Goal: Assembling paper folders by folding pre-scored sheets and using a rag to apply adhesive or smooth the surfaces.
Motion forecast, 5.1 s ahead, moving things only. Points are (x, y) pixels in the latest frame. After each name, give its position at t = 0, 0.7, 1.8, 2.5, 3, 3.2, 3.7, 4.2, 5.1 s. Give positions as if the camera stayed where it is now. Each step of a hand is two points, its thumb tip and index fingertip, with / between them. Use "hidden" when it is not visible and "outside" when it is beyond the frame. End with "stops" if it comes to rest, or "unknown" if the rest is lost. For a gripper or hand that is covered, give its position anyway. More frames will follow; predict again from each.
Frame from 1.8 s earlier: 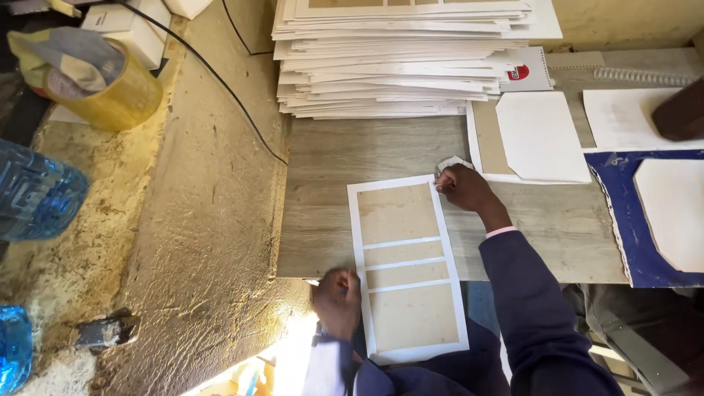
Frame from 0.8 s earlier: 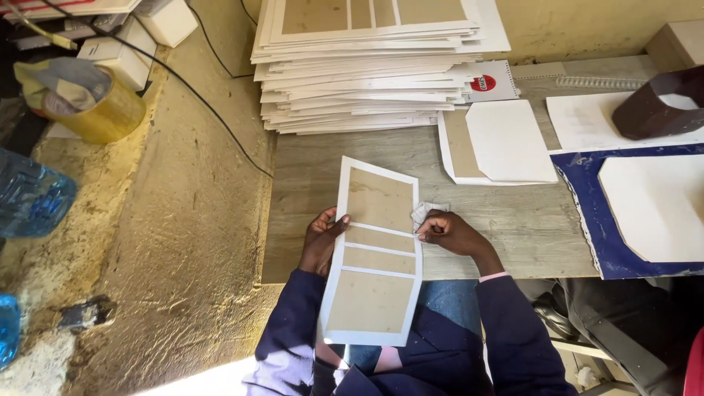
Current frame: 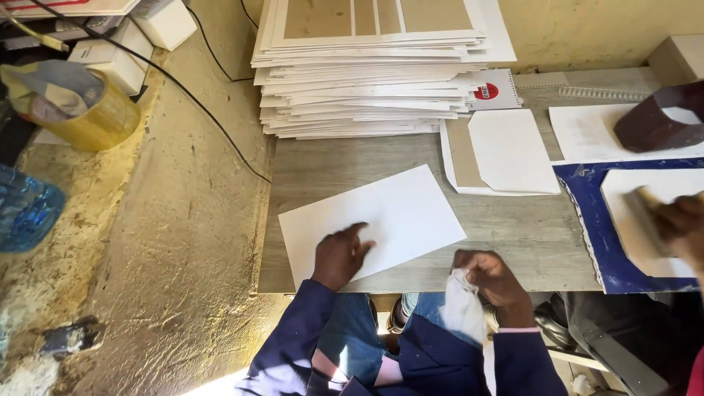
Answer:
crumpled white rag: (463, 303) (377, 192) (432, 201) (441, 203) (383, 260) (379, 229) (365, 274) (347, 200) (437, 176)
left hand: (373, 243)/(367, 224) (368, 217)/(342, 197) (367, 218)/(346, 198) (365, 217)/(346, 197) (343, 217)/(334, 196) (345, 218)/(336, 196) (341, 217)/(333, 197) (336, 225)/(333, 200) (328, 220)/(317, 199)
right hand: (464, 274)/(464, 270) (374, 191)/(374, 193) (435, 206)/(432, 194) (445, 211)/(445, 198) (386, 266)/(381, 257) (384, 236)/(378, 225) (371, 280)/(359, 270) (352, 203)/(348, 193) (435, 179)/(444, 177)

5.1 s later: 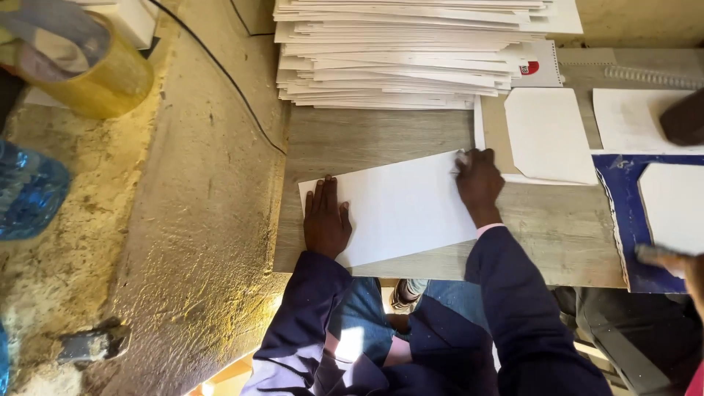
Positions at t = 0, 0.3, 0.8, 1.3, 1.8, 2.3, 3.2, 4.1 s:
white paper-covered cardboard folder: (394, 209) (395, 210) (392, 211) (397, 215) (395, 213) (405, 225) outside outside
crumpled white rag: (461, 161) (368, 197) (474, 220) (401, 161) (347, 244) (306, 234) (331, 235) (342, 196)
left hand: (345, 203)/(333, 179) (344, 202)/(335, 180) (349, 202)/(333, 182) (403, 246)/(394, 215) (352, 280)/(324, 256) (286, 235)/(288, 218) (311, 228)/(309, 219) (324, 183)/(320, 195)
right hand: (459, 163)/(469, 161) (372, 201)/(364, 190) (475, 230)/(480, 221) (400, 166)/(401, 156) (357, 231)/(339, 229) (405, 275)/(392, 261) outside (558, 158)/(590, 161)

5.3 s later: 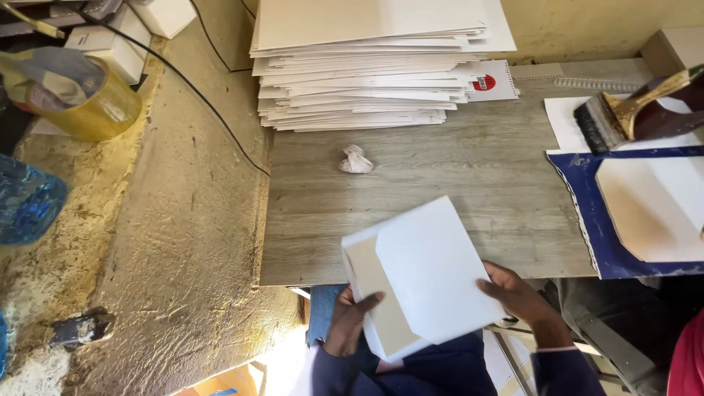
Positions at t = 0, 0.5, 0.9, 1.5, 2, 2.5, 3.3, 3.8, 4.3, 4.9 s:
white paper-covered cardboard folder: (420, 277) (404, 240) (387, 240) (383, 234) (377, 237) (374, 237) (372, 237) (370, 238) stops
crumpled white rag: (355, 161) (355, 161) (355, 161) (355, 161) (355, 161) (355, 161) (355, 161) (354, 159) (448, 179) (362, 152)
left hand: (383, 296)/(375, 281) (333, 256)/(322, 243) (308, 191)/(305, 194) (317, 196)/(317, 193) (362, 206)/(360, 203) (364, 211)/(361, 198) (356, 210)/(360, 202) (338, 208)/(333, 198) (323, 206)/(324, 207) (359, 276)/(336, 303)
right hand: (477, 279)/(472, 262) (501, 213)/(465, 221) (459, 180)/(455, 186) (433, 189)/(439, 181) (365, 211)/(374, 188) (367, 210)/(385, 187) (400, 205)/(430, 188) (362, 170)/(357, 151) (437, 189)/(447, 182) (351, 154)/(364, 144)

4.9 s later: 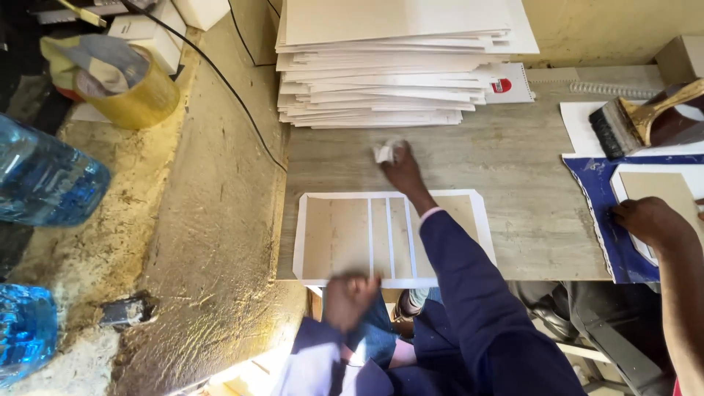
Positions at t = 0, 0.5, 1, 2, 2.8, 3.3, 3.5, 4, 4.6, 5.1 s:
white paper-covered cardboard folder: (392, 238) (392, 237) (391, 263) (447, 218) (392, 228) stops
crumpled white rag: (385, 153) (420, 138) (420, 138) (420, 138) (420, 138) (420, 138) (420, 138) (420, 138) (420, 138) (372, 178)
left hand: (380, 276)/(358, 301) (330, 259)/(316, 259) (331, 284)/(314, 286) (351, 225)/(342, 225) (382, 209)/(385, 199) (380, 202)/(384, 188) (379, 202)/(384, 192) (392, 202)/(397, 194) (349, 201)/(347, 192) (344, 198)/(342, 185)
right hand: (375, 155)/(387, 145) (396, 195)/(404, 169) (383, 217)/(397, 206) (527, 143)/(530, 128) (390, 202)/(400, 180) (395, 205)/(399, 184) (398, 205)/(405, 191) (409, 211)/(428, 187) (413, 213)/(438, 193) (376, 188)/(377, 185)

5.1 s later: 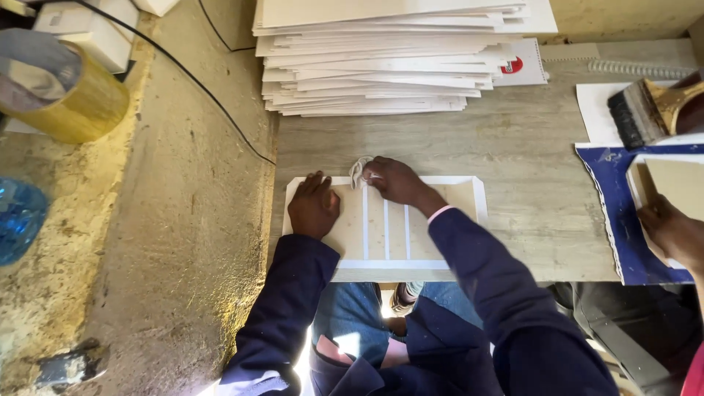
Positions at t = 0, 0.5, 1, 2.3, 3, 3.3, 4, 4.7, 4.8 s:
white paper-covered cardboard folder: (385, 222) (386, 223) (385, 221) (394, 267) (401, 261) stops
crumpled white rag: (361, 172) (339, 174) (468, 156) (446, 133) stops
left hand: (332, 191)/(329, 178) (326, 190)/(327, 180) (325, 203)/(324, 186) (329, 183)/(332, 178) (341, 170)/(344, 163) (344, 172)/(351, 165) (349, 184)/(355, 181) (362, 212)/(364, 191) (363, 204)/(364, 186)
right hand: (366, 181)/(367, 177) (345, 183)/(345, 170) (471, 164)/(476, 162) (428, 164)/(430, 162) (447, 158)/(446, 162) (453, 157)/(454, 161) (443, 175)/(429, 170) (376, 193)/(377, 165) (380, 196)/(378, 179)

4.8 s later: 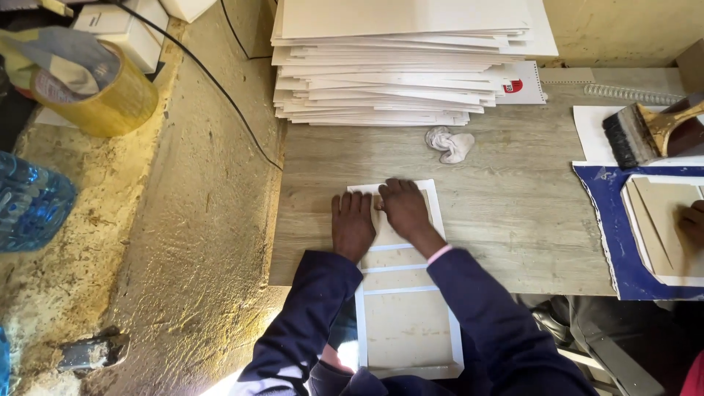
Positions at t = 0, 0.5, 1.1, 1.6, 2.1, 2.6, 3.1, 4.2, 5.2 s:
white paper-covered cardboard folder: (401, 268) (399, 272) (402, 271) (400, 274) (405, 269) (423, 252) (399, 267) (398, 273) (396, 268)
crumpled white rag: (449, 144) (449, 144) (397, 161) (445, 150) (505, 127) stops
left hand: (366, 213)/(368, 194) (372, 208)/(367, 195) (368, 206)/(372, 197) (362, 212)/(364, 206) (325, 216)/(333, 206) (321, 198)/(338, 195) (349, 184)/(351, 181) (347, 190)/(357, 187) (357, 204)/(362, 196)
right hand: (383, 206)/(382, 189) (385, 209)/(415, 187) (397, 168)/(395, 162) (442, 171)/(458, 148) (368, 357)/(366, 347) (504, 155)/(505, 161) (446, 178)/(445, 172) (449, 180)/(446, 187) (369, 198)/(376, 180)

